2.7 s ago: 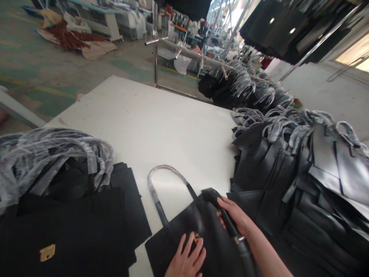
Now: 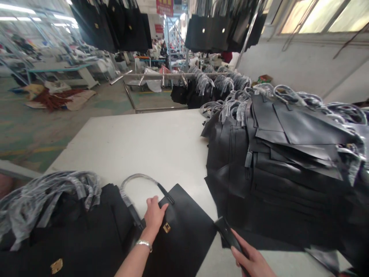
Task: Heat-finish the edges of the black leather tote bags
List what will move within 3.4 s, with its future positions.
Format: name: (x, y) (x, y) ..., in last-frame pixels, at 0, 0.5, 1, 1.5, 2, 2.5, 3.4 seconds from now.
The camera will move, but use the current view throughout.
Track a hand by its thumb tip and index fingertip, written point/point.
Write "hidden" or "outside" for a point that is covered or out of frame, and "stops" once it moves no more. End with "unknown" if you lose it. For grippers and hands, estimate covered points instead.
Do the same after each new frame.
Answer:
black handheld heat tool: (232, 242) (239, 236) (245, 230) (200, 223) (194, 212) (193, 214) (170, 244)
black leather tote panel with gold clasp: (179, 237) (199, 216) (169, 233) stops
left hand: (164, 204)/(159, 199) (168, 194)/(163, 198) (129, 204)/(129, 206) (178, 241)/(181, 222) (178, 239)/(181, 220) unknown

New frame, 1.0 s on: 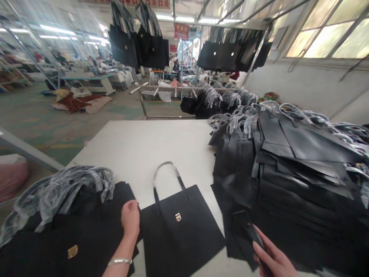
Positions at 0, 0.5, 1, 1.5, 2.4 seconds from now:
black handheld heat tool: (254, 238) (208, 227) (202, 216) (201, 218) (180, 243)
left hand: (143, 200)/(143, 202) (184, 245)/(189, 225) (185, 243)/(188, 223) unknown
right hand: (252, 241)/(253, 227) (198, 210)/(200, 205) (192, 201)/(193, 198) (191, 202)/(194, 198) (169, 236)/(170, 226)

